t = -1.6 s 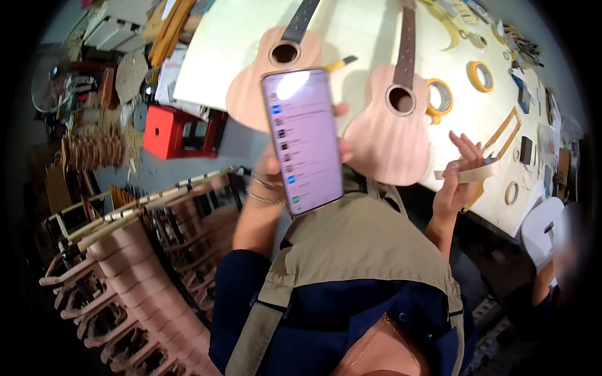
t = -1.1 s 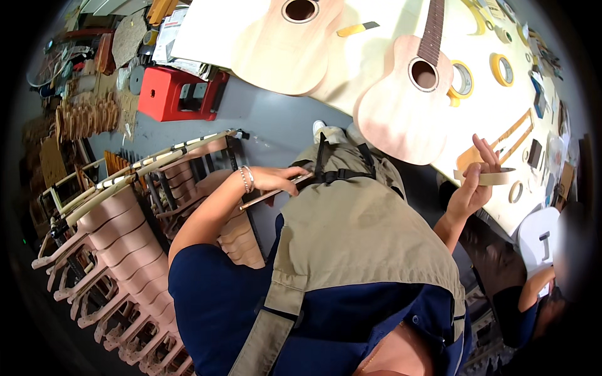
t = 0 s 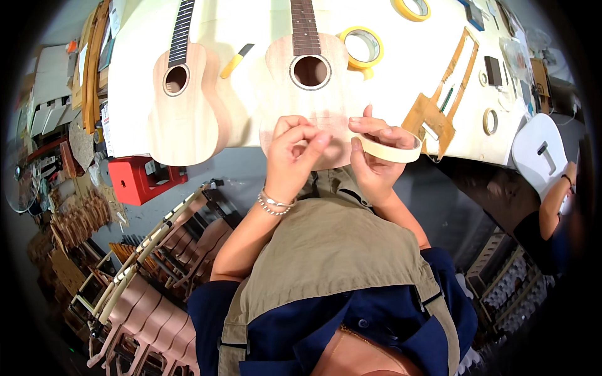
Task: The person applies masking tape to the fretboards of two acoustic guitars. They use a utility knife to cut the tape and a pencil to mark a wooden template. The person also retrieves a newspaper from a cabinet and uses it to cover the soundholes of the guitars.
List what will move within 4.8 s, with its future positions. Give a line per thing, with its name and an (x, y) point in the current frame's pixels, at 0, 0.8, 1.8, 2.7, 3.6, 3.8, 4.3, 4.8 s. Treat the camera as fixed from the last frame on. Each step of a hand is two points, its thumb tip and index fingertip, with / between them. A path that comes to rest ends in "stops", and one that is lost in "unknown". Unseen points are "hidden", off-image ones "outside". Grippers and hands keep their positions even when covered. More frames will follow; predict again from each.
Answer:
narrow cream masking tape roll: (389, 147) (381, 125) (378, 121) (372, 123) (200, 113) (177, 122) (229, 125) (230, 124)
yellow-handled knife blade: (236, 60) (236, 60) (240, 54) (325, 144) hidden hidden (131, 122) (131, 122)
left hand: (325, 137)/(326, 139) (296, 130)/(288, 132) (240, 60)/(234, 52) (322, 132)/(315, 134) (155, 113)/(153, 114) (175, 134)/(174, 133) (180, 129)/(173, 130) (188, 140)/(185, 123)
right hand: (353, 142)/(380, 132) (355, 120)/(351, 98) (353, 119)/(345, 104) (343, 122)/(342, 110) (194, 124)/(207, 93) (172, 138)/(176, 110) (223, 121)/(211, 101) (225, 122)/(204, 104)

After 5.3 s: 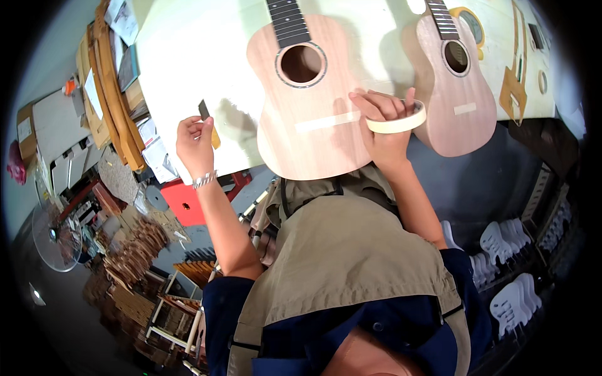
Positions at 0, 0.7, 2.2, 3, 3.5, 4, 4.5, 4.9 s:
narrow cream masking tape roll: (395, 117) (365, 192) (504, 34) stops
ukulele with black fretboard: (302, 69) (302, 69) (238, 128) (253, 105) stops
ukulele with brown fretboard: (456, 61) (456, 61) outside outside stops
yellow-handled knife blade: (210, 124) (337, 135) (222, 59) stops
wide yellow masking tape roll: (468, 28) (468, 28) (468, 28) (458, 70) (474, 78) (469, 79) (467, 79) (463, 84)
left hand: (209, 119)/(197, 118) (326, 128)/(321, 127) (294, 127)/(323, 99) (402, 81)/(396, 75) (263, 109)/(260, 105) (260, 107)/(222, 100) (305, 118)/(268, 92) (343, 46)/(325, 30)
right hand: (365, 112)/(352, 95) (326, 185)/(317, 170) outside (431, 84)/(429, 58) (449, 77)/(474, 51) (441, 74)/(478, 52) (436, 75)/(473, 54) (424, 92)/(437, 50)

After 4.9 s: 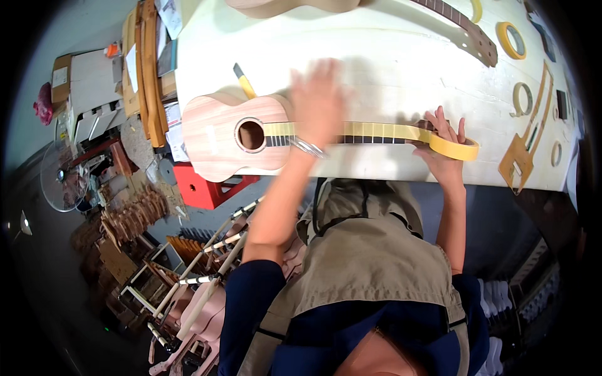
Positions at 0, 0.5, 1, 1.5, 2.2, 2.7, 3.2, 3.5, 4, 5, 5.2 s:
yellow-handled knife blade: (244, 81) (260, 57) (402, 128) (401, 134) (386, 149) (386, 149) (386, 149) (386, 149) (386, 149) (404, 136) (408, 130)
wide yellow masking tape roll: (453, 146) (462, 144) (469, 124) (467, 163) (482, 125) (471, 121) stops
left hand: (347, 92)/(335, 74) (259, 58)/(252, 57) (405, 131)/(394, 105) (403, 135)/(403, 110) (275, 136)/(270, 134) (278, 132)/(271, 128) (275, 132)/(263, 122) (305, 149)/(272, 122) (308, 153)/(272, 121) (402, 138)/(392, 121) (406, 128)/(395, 107)
right hand: (419, 145)/(437, 108) (426, 137)/(443, 102) (437, 116)/(443, 96) (417, 161)/(415, 148) (491, 131)/(492, 101) (448, 114)/(488, 95) (452, 116)/(459, 104) (452, 118)/(464, 103) (444, 114)/(486, 98) (434, 114)/(463, 93) (433, 114)/(459, 92)

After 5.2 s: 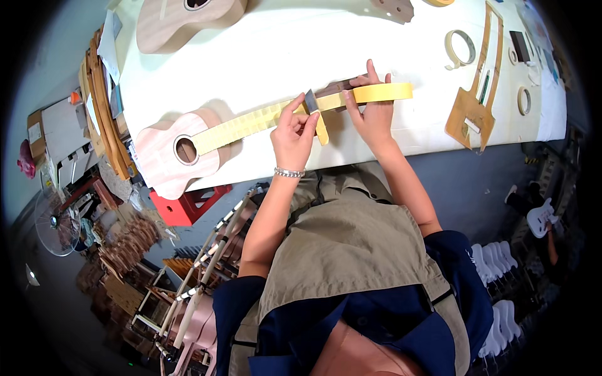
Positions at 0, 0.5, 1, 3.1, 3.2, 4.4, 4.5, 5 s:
yellow-handled knife blade: (317, 117) (306, 133) (269, 54) (269, 76) (308, 39) hidden hidden (339, 39)
wide yellow masking tape roll: (383, 92) (364, 124) (379, 28) (417, 7) (417, 5) outside (389, 4) (446, 15)
left hand: (316, 115)/(303, 97) (311, 110)/(297, 90) (332, 47)/(330, 43) (275, 71)/(263, 60) (314, 36)/(301, 25) (348, 12)/(340, 11) (323, 9)/(315, 12) (216, 3)/(213, 3)
right hand: (345, 94)/(368, 62) (314, 146)/(311, 124) (357, 41)/(370, 25) outside outside (367, 11)/outside (427, 21)/(421, 0) (415, 7)/outside

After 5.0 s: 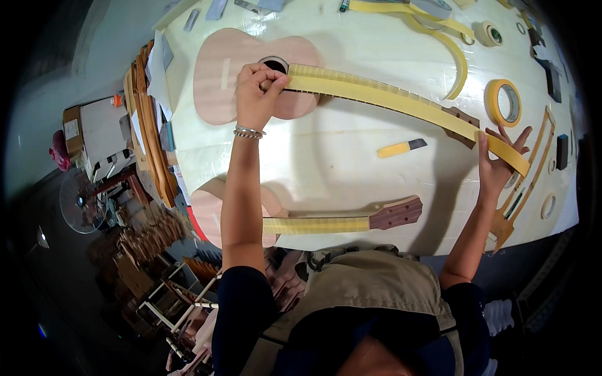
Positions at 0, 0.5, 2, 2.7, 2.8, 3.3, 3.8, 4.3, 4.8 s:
ukulele with black fretboard: (263, 226) (263, 226) (263, 226) (263, 226) (263, 226) (249, 234) outside (249, 281) (288, 314)
ukulele with brown fretboard: (277, 71) (277, 71) (277, 71) (277, 71) (275, 79) (174, 149) (212, 262) (255, 258) (287, 305)
yellow-handled knife blade: (402, 148) (402, 148) (418, 126) (411, 140) stops
wide yellow masking tape roll: (506, 153) (503, 153) (493, 147) (460, 203) (461, 209) (461, 209) (461, 209) hidden hidden
left hand: (285, 80)/(282, 77) (277, 79)/(255, 61) (424, 125)/(418, 98) (403, 125)/(410, 100) (395, 107)/(394, 80) (98, 138)/(94, 108) (133, 313)/(126, 299) (162, 326)/(137, 290) (242, 355)/(225, 346)
right hand: (481, 132)/(525, 125) (482, 133)/(523, 131) (467, 127)/(468, 126) (439, 222)/(449, 205) (432, 225)/(444, 209) (337, 211)/(331, 197) outside (187, 264)/(158, 244) (262, 321)/(247, 317)

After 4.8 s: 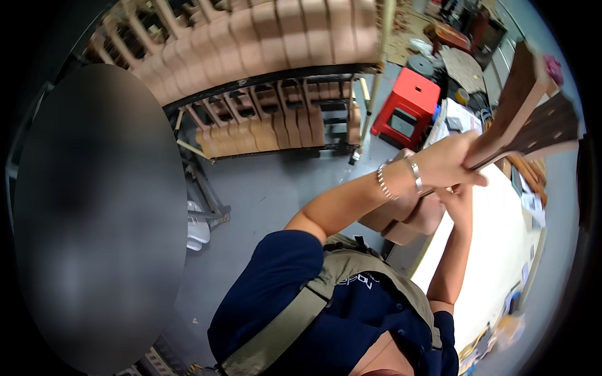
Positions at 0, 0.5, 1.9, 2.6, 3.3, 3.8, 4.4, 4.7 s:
ukulele with black fretboard: (421, 218) (310, 170) hidden hidden hidden hidden hidden hidden
ukulele with brown fretboard: (400, 196) (311, 164) hidden hidden hidden hidden hidden hidden
ukulele with dark fretboard, bright frets: hidden hidden hidden (287, 123) (354, 204) (435, 238) (465, 226) (478, 249)
ukulele with reddish-brown fretboard: hidden hidden hidden (296, 140) (390, 284) (392, 354) (416, 305) (427, 307)
left hand: (481, 187)/(481, 150) (310, 213)/(303, 188) (320, 222)/(313, 225) (306, 181)/(295, 171) (366, 191)/(377, 190) (489, 257)/(483, 259) (491, 251)/(504, 247) (434, 286)/(451, 285)
right hand: (433, 183)/(443, 164) (331, 171)/(333, 164) (334, 104)/(334, 99) (307, 141)/(305, 135) (425, 328)/(450, 325) (466, 356)/(466, 351) (469, 324)/(463, 320) outside

